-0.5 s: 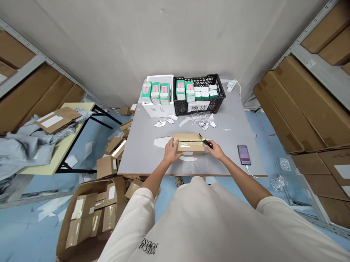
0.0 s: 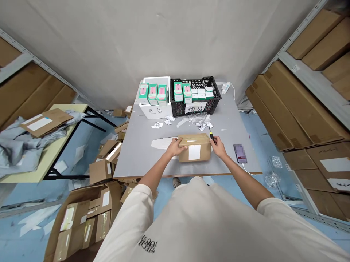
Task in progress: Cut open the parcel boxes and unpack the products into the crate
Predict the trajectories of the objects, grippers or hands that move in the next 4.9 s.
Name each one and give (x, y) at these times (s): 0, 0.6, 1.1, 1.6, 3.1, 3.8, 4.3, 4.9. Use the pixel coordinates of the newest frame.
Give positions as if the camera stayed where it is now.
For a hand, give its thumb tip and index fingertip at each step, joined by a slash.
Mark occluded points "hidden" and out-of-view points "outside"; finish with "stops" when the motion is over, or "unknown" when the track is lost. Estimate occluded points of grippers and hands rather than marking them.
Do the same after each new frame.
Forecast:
small brown cardboard parcel box: (195, 148) (194, 141) (195, 146) (193, 140) (190, 139) (192, 139) stops
black and yellow utility knife: (212, 137) (212, 144) (214, 143) (210, 135) (188, 135) (198, 134) (214, 134) (226, 133)
left hand: (186, 148)/(182, 139) (183, 150)/(182, 146) (182, 151)/(181, 148) (182, 144)/(182, 140) (183, 153)/(185, 141) stops
right hand: (211, 140)/(212, 138) (211, 145)/(212, 145) (213, 145)/(213, 144) (209, 137)/(209, 135) (186, 136)/(187, 137) (198, 136)/(199, 137) (215, 136)/(214, 136) (226, 136)/(227, 137)

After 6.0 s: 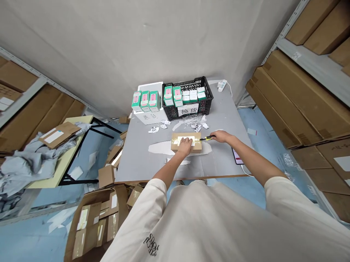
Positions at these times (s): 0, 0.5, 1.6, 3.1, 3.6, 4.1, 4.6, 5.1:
black and yellow utility knife: (209, 138) (215, 147) (210, 145) (217, 134) (190, 136) (196, 141) (200, 139) (199, 139)
left hand: (191, 150)/(192, 141) (190, 150)/(192, 141) (190, 140)/(191, 134) (191, 142)/(190, 134) (182, 152)/(183, 144) (177, 146)/(178, 140) (190, 144)/(184, 136) (179, 155)/(187, 141)
right hand: (212, 139)/(210, 139) (210, 147)/(212, 149) (210, 147)/(207, 142) (217, 137)/(216, 132) (191, 138)/(191, 136) (194, 143)/(196, 141) (199, 141)/(200, 141) (197, 139)/(199, 139)

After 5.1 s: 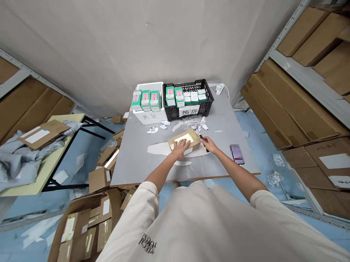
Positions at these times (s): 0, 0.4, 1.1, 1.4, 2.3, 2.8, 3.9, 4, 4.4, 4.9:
small brown cardboard parcel box: (184, 143) (178, 146) stops
black and yellow utility knife: (202, 140) (198, 148) (199, 142) (205, 148) (206, 148) (203, 149) (202, 146) (210, 138) (213, 143) (216, 149)
left hand: (183, 155)/(190, 142) (188, 155)/(189, 144) (187, 156)/(188, 147) (187, 156)/(188, 147) (186, 146)/(187, 138) (184, 145)/(186, 138) (184, 146)/(187, 138) (184, 146)/(187, 139) (185, 146)/(186, 140) (175, 154)/(175, 148)
right hand: (201, 140)/(202, 140) (196, 145)/(196, 147) (202, 143)/(201, 143) (201, 149)/(203, 151) (203, 148)/(204, 149) (203, 151)/(200, 147) (204, 148)/(201, 143) (212, 142)/(210, 137) (214, 146)/(214, 143) (214, 152)/(217, 150)

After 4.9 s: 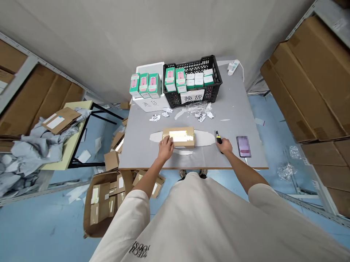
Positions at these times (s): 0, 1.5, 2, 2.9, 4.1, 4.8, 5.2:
left hand: (172, 145)/(173, 138) (165, 143)/(161, 134) (162, 143)/(164, 140) (164, 151)/(159, 135) (165, 150)/(163, 129) stops
right hand: (217, 143)/(221, 141) (187, 131)/(187, 124) (186, 133)/(185, 127) (183, 136)/(184, 126) (174, 138)/(170, 136) (170, 138)/(171, 139) (172, 142)/(172, 135)

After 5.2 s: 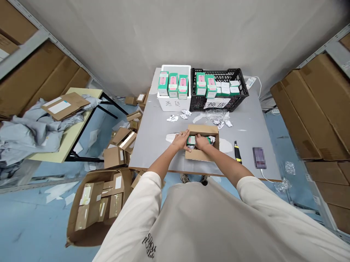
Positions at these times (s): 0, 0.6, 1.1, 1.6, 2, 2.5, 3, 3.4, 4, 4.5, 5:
green and white product box: (199, 142) (199, 143) (200, 140) (219, 124) (241, 120) (234, 136) (231, 140) (235, 140) stops
left hand: (192, 152)/(191, 130) (192, 153)/(191, 130) (191, 153)/(190, 129) (192, 152)/(192, 131) (192, 151)/(193, 131) (193, 151)/(193, 135) (193, 150)/(192, 139) (194, 151)/(193, 140) (195, 151)/(189, 136) (194, 146)/(191, 136) (195, 150)/(193, 144)
right hand: (196, 145)/(195, 138) (196, 148)/(194, 140) (201, 147)/(200, 138) (220, 129)/(226, 122) (245, 124)/(252, 121) (235, 140)/(242, 137) (233, 144)/(243, 135) (239, 144)/(254, 133) (215, 149)/(215, 142) (219, 142)/(217, 139) (217, 147)/(217, 139)

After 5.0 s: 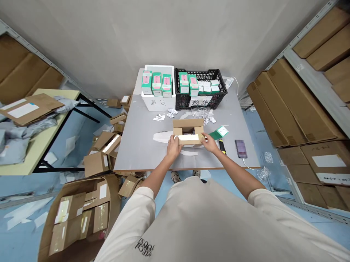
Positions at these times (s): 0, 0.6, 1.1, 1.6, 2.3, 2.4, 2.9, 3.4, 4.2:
small brown cardboard parcel box: (188, 134) (171, 122) (163, 121) stops
green and white product box: (219, 134) (219, 134) (219, 134) (219, 134) (215, 135) (211, 137) (202, 141) (199, 142) (204, 136)
left hand: (181, 145)/(179, 140) (161, 133)/(161, 128) (157, 133)/(159, 128) (190, 134)/(193, 129) (221, 137)/(220, 127) (217, 139)/(215, 128) (198, 149)/(197, 136) (210, 143)/(211, 132) (209, 140)/(206, 126)
right hand: (202, 141)/(201, 134) (183, 133)/(182, 128) (175, 131)/(173, 125) (202, 127)/(200, 124) (228, 129)/(225, 129) (226, 130)/(222, 131) (217, 140)/(215, 141) (220, 141)/(218, 140) (211, 137)/(211, 133)

